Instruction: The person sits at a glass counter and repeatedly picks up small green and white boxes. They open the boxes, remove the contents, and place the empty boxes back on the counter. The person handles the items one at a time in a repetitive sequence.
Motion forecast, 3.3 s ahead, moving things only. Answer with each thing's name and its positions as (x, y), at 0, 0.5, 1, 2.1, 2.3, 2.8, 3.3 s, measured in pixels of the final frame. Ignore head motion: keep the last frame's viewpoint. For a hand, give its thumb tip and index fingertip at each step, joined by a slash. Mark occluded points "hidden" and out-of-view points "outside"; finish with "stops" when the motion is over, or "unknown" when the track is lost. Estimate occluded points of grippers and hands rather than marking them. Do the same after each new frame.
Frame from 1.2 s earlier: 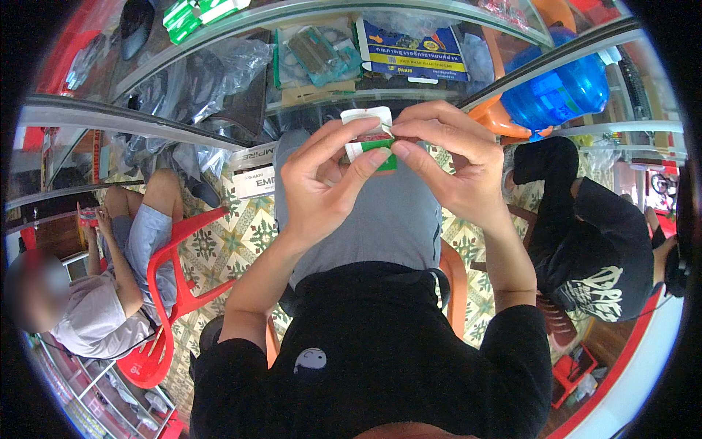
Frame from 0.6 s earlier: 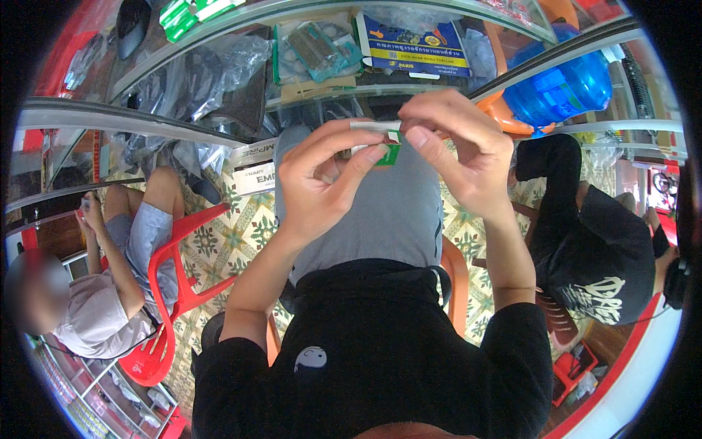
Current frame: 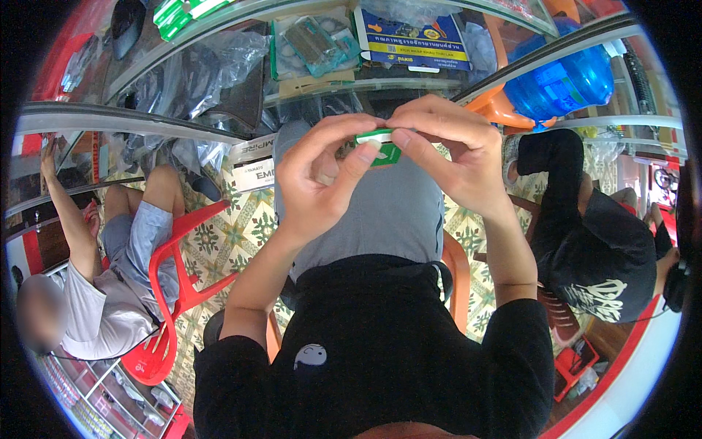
small green and white box: (377, 148) (378, 155) (378, 162) (394, 149) (379, 88) outside hidden
left hand: (370, 150)/(369, 124) (356, 140)/(369, 123) (363, 154)/(371, 135) (380, 173)/(386, 114) (373, 114)/(364, 51) outside outside
right hand: (402, 140)/(389, 127) (402, 143)/(387, 133) (398, 154)/(389, 140) (401, 180)/(400, 121) (412, 154)/(421, 93) (431, 158)/(435, 129) (436, 165)/(436, 148)

